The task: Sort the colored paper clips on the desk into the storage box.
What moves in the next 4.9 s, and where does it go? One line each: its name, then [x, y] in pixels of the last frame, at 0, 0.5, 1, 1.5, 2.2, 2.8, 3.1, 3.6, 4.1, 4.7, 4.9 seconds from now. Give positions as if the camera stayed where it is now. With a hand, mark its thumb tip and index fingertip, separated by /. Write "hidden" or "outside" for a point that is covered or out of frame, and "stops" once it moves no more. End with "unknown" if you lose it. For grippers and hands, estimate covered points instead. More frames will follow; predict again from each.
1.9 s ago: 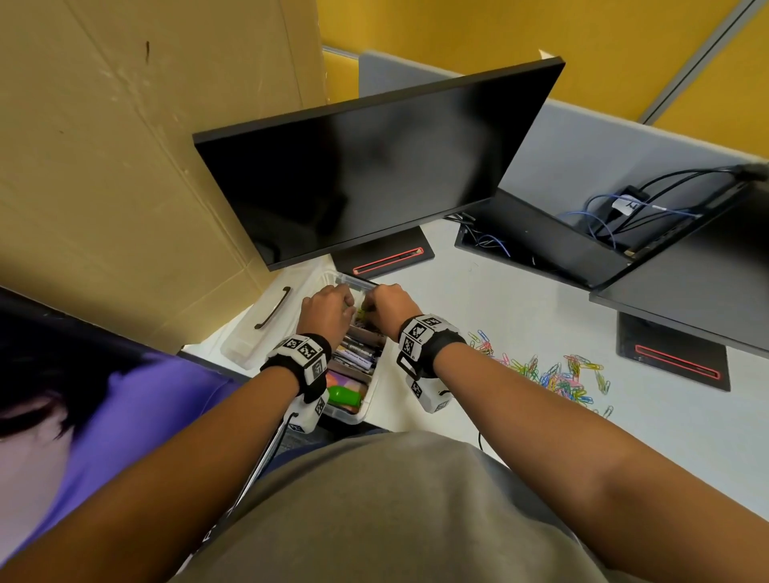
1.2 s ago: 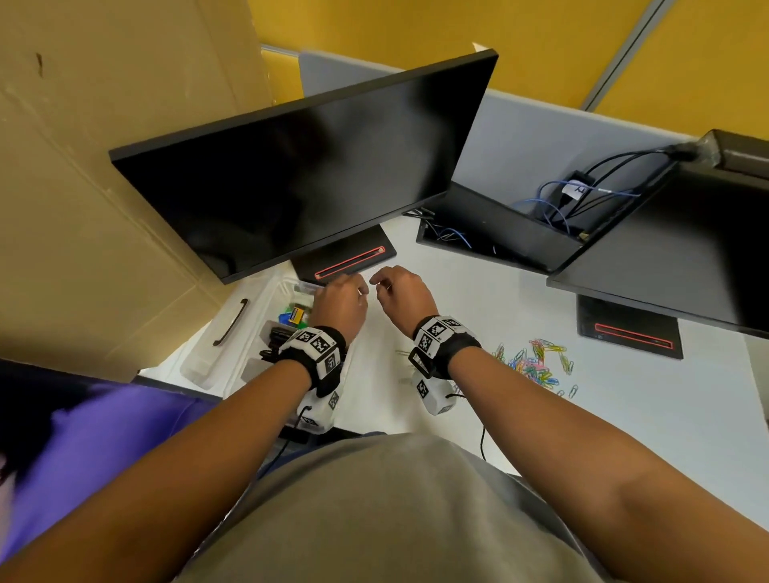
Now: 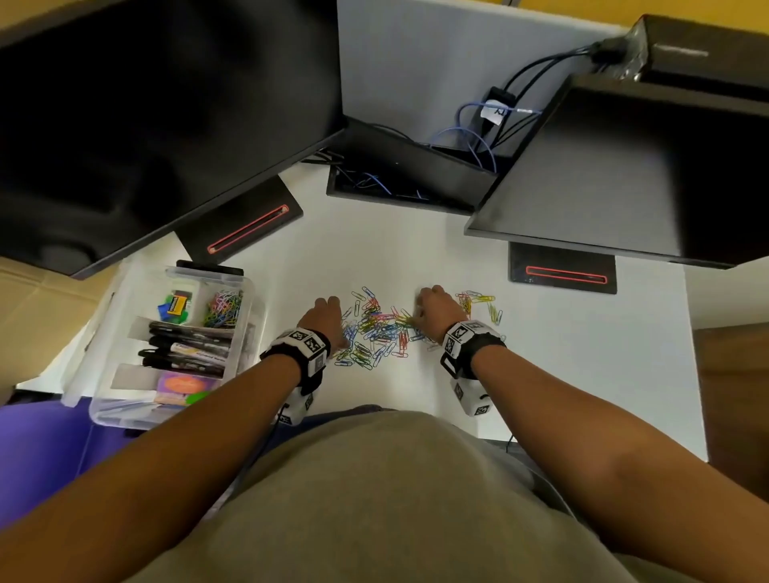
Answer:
pile of colored paper clips: [377, 332] [390, 326] [394, 329] [446, 323] stops
small bunch of pale paper clips: hidden hidden hidden [373, 308] [371, 309] [350, 302] [324, 294] [245, 285] [212, 302] hidden hidden
bunch of yellow-green paper clips: hidden hidden hidden [396, 318] [405, 309] [389, 291] [357, 274] [262, 267] [235, 276] [219, 284] [211, 295]
left hand: [349, 345]/[333, 310] [380, 342]/[367, 307] [383, 321]/[375, 316] [372, 311]/[370, 310] [369, 308]/[372, 307] [345, 302]/[348, 300] [322, 293]/[324, 292] [243, 286]/[244, 284] [211, 299]/[213, 293] [190, 306]/[190, 295] [189, 304]/[188, 293]
right hand: [410, 319]/[422, 302] [398, 335]/[401, 321] [400, 326]/[404, 318] [409, 323]/[403, 321] [415, 312]/[406, 306] [405, 292]/[391, 288] [375, 273]/[361, 272] [276, 268]/[265, 265] [243, 277]/[235, 272] [224, 284]/[220, 282] [217, 290]/[211, 286]

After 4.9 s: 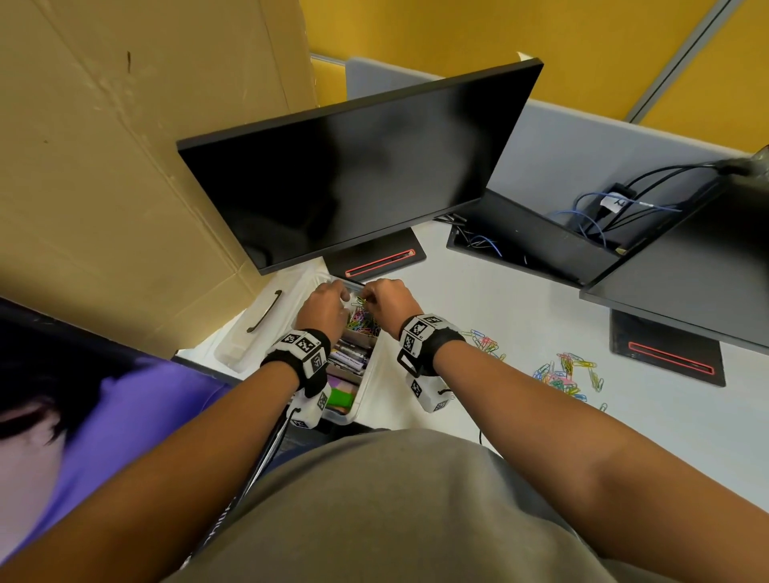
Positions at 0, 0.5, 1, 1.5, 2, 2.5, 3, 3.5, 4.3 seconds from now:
pile of colored paper clips: [550, 377] [550, 377] [550, 377] [550, 377] [475, 376] [480, 383] [473, 380] stops
small bunch of yellowish paper clips: hidden hidden hidden hidden hidden hidden [468, 365] [465, 353] [437, 307]
bunch of pink paper clips: hidden hidden hidden hidden hidden hidden [495, 365] [501, 358] [457, 295]
left hand: [344, 309]/[346, 299] [345, 310]/[347, 301] [405, 298]/[405, 289] [448, 346]/[443, 330] [462, 395]/[445, 347] [470, 381]/[462, 359] [466, 361]/[462, 364] [462, 349]/[458, 353] [434, 308]/[431, 310]
right hand: [370, 301]/[363, 298] [368, 293]/[365, 292] [433, 300]/[428, 296] [495, 348]/[492, 339] [488, 372]/[486, 332] [489, 368]/[486, 359] [499, 362]/[494, 363] [504, 359]/[503, 360] [464, 303]/[462, 301]

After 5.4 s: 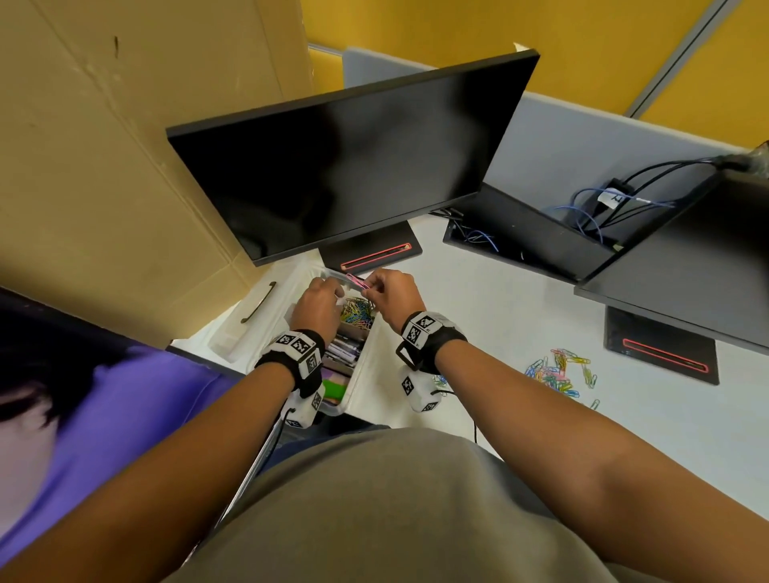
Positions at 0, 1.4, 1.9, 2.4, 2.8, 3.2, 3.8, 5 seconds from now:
pile of colored paper clips: [553, 376] [553, 376] [553, 376] [553, 376] [493, 364] [488, 366] [486, 370] [557, 373]
bunch of green paper clips: hidden hidden hidden hidden hidden hidden [481, 364] [494, 355]
left hand: [339, 307]/[339, 296] [381, 289]/[386, 284] [428, 319]/[432, 310] [436, 342]/[439, 321] [449, 360]/[456, 338] [439, 395]/[435, 349] [459, 364]/[456, 357] [463, 346]/[462, 347]
right hand: [364, 291]/[366, 292] [422, 285]/[418, 280] [459, 335]/[451, 320] [475, 366]/[461, 358] [496, 371]/[497, 352] [490, 397]/[489, 357] [486, 369]/[485, 362] [503, 357]/[499, 356]

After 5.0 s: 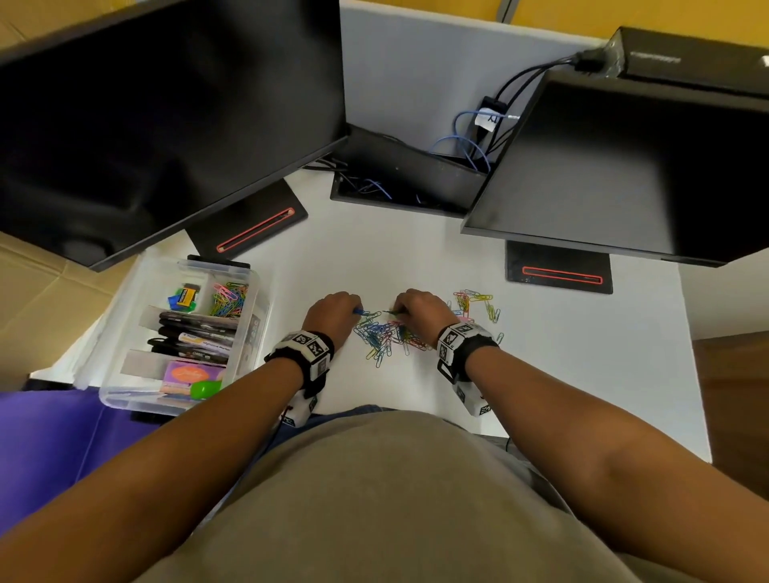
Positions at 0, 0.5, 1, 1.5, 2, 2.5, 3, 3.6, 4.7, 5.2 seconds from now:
pile of colored paper clips: [387, 335] [387, 335] [387, 335] [387, 335] [387, 335] [387, 335] [387, 335] [387, 335] [387, 335] [420, 335]
bunch of blue paper clips: [362, 313] [347, 301] [291, 277] [224, 279] [230, 293] hidden hidden hidden hidden hidden
bunch of green paper clips: [392, 313] [374, 298] [324, 290] [263, 274] [241, 267] [231, 270] [227, 289] hidden hidden hidden
left hand: [356, 311]/[357, 311] [343, 302]/[346, 301] [290, 278]/[293, 276] [222, 281]/[221, 278] [235, 294]/[231, 288] [204, 290]/[207, 282] [201, 292]/[204, 285] [201, 287]/[204, 283] [366, 314]/[361, 294] [388, 352]/[380, 309]
right hand: [399, 313]/[398, 312] [382, 300]/[381, 300] [331, 294]/[331, 294] [269, 277]/[271, 279] [241, 270]/[245, 272] [230, 271]/[235, 271] [228, 291]/[230, 285] [230, 286]/[224, 286] [440, 312]/[435, 299] [456, 311]/[470, 288]

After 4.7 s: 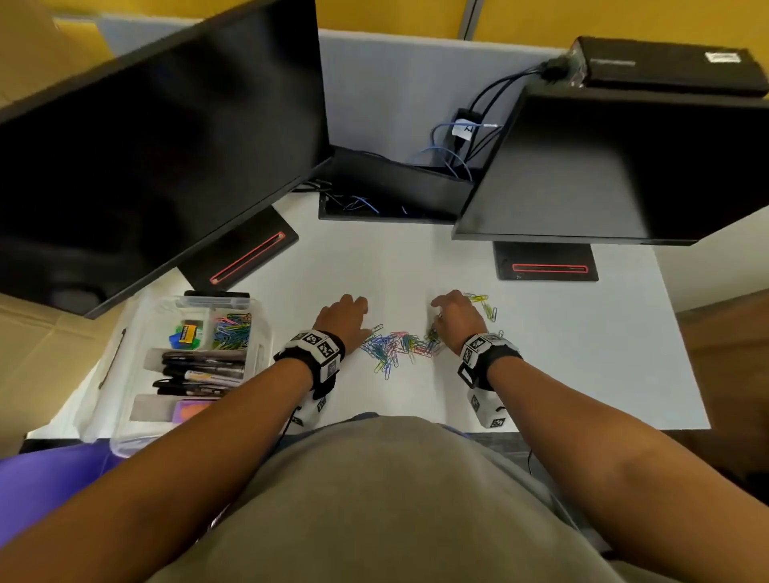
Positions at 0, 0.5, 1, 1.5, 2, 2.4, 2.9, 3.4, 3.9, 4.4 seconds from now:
pile of colored paper clips: [400, 346] [429, 335] [420, 341] [400, 346] stops
bunch of pink and white paper clips: hidden hidden hidden [397, 324] [393, 317] [376, 301] [284, 289] [227, 322] hidden hidden
bunch of white and yellow paper clips: hidden hidden hidden [449, 307] [448, 300] [411, 279] [307, 267] [238, 287] [219, 299] [221, 327]
left hand: [369, 329]/[362, 310] [394, 364]/[381, 321] [394, 333]/[387, 329] [393, 321]/[390, 322] [386, 316]/[385, 316] [368, 301]/[369, 301] [279, 290]/[279, 290] [225, 318]/[222, 318] [206, 335]/[201, 321] [204, 336]/[201, 322]
right hand: [440, 318]/[434, 306] [455, 315]/[465, 291] [462, 319]/[456, 312] [459, 311]/[454, 309] [457, 303]/[449, 300] [417, 281]/[413, 279] [313, 267]/[309, 264] [237, 289]/[236, 284] [215, 302]/[214, 298] [232, 329]/[231, 325]

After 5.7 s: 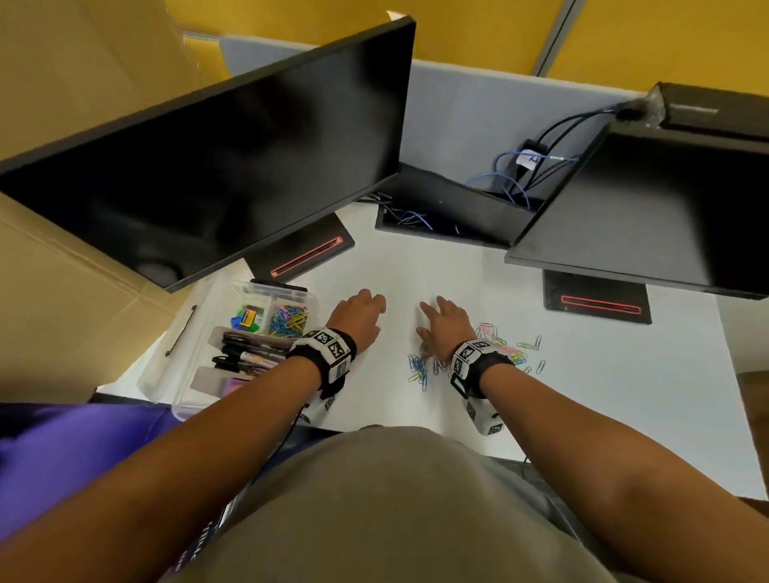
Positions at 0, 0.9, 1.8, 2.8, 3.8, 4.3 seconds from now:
pile of colored paper clips: [490, 347] [476, 349] [472, 345] stops
bunch of blue and teal paper clips: hidden hidden [440, 333] [428, 322] [288, 294] [276, 309]
small bunch of mixed paper clips: hidden hidden [473, 334] [473, 318] [317, 292] [300, 287]
left hand: [376, 322]/[380, 306] [427, 371]/[436, 337] [434, 334]/[434, 334] [424, 322]/[426, 319] [286, 295]/[284, 289] [280, 314]/[278, 305]
right hand: [419, 324]/[423, 298] [504, 351]/[509, 347] [471, 354]/[477, 334] [480, 322]/[477, 322] [324, 295]/[322, 295] [294, 291]/[295, 290]

